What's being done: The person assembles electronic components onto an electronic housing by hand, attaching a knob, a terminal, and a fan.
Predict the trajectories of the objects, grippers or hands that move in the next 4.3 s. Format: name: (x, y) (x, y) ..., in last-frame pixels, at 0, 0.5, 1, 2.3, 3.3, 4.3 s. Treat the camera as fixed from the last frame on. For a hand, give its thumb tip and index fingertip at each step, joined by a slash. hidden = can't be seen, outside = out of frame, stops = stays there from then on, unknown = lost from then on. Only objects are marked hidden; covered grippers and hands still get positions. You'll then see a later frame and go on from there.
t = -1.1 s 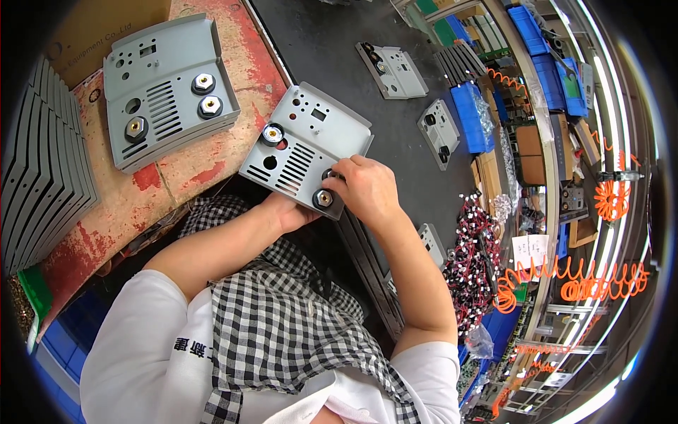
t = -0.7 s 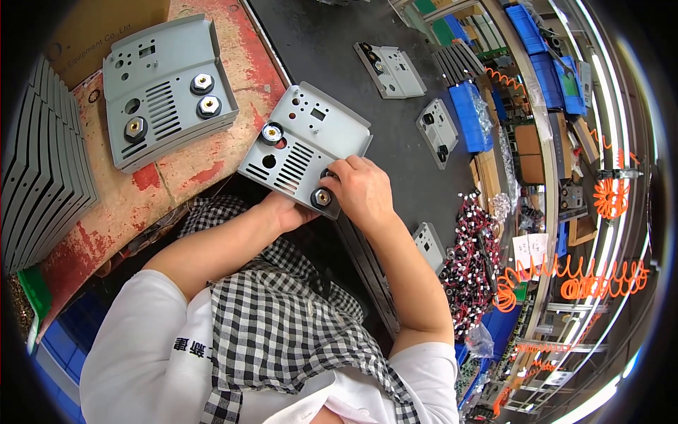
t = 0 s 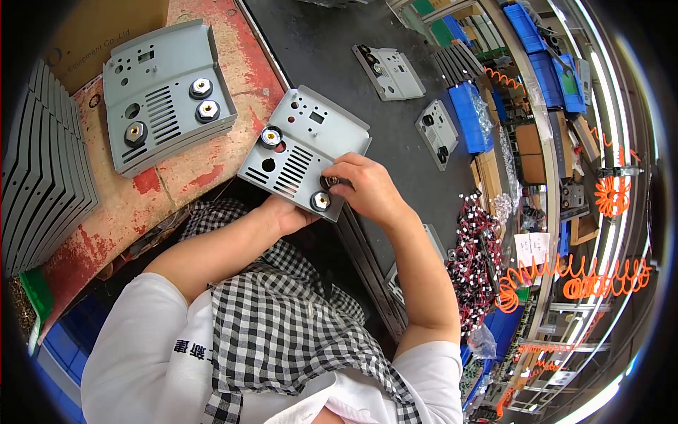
black terminal with metal nut: (271, 137) (271, 137) (272, 137) (273, 140) (275, 140) (327, 187)
left hand: (313, 166)/(329, 168) (312, 169)/(325, 171) (313, 169)/(326, 171) (313, 169)/(327, 172) (314, 165)/(334, 171) (316, 190)/(323, 191)
right hand: (337, 189)/(329, 176) (331, 187)/(331, 176) (331, 188)/(328, 174) (325, 187)/(338, 182) (336, 169)/(338, 161) (331, 194)/(340, 177)

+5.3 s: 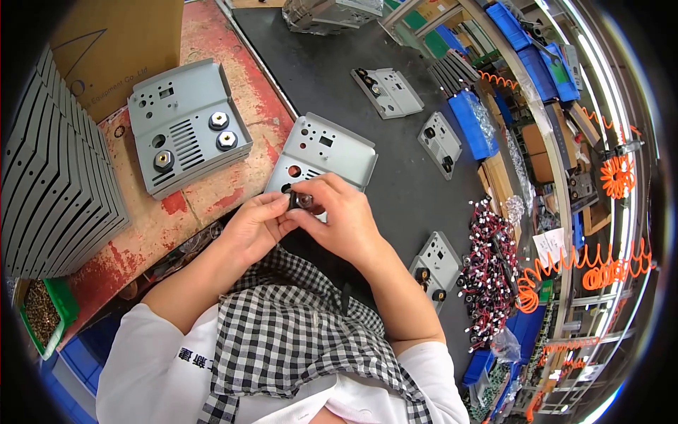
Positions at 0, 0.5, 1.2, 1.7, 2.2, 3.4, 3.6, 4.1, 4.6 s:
gray vented metal housing panel: (321, 170) (321, 170) (321, 179) (333, 183) (330, 176) (184, 119) stops
black terminal with metal nut: hidden hidden (346, 199) (351, 200) (356, 201) (219, 112) stops
black terminal with metal nut: (301, 200) (308, 196) (286, 212) (301, 217) (299, 210) (160, 156) stops
gray vented metal housing panel: (388, 92) (388, 92) (388, 92) (388, 92) (388, 92) (388, 92) (388, 92) (387, 91) (363, 113)
gray housing panel with black and brass terminals: (441, 144) (441, 144) (441, 144) (441, 144) (441, 144) (441, 144) (441, 144) (441, 144) (417, 166)
left hand: (282, 195)/(290, 198) (273, 207)/(277, 206) (279, 223)/(294, 209) (288, 233)/(303, 215) (284, 225)/(298, 207) (143, 181)/(133, 146) (134, 178)/(125, 149) (132, 181)/(120, 155) (223, 255)/(209, 205)
right hand: (297, 215)/(298, 187) (307, 204)/(309, 185) (293, 218)/(291, 203) (304, 204)/(319, 199) (315, 219)/(308, 209) (297, 142)/(302, 116) (383, 130)/(399, 116) (377, 123)/(390, 114) (360, 163)/(370, 162)

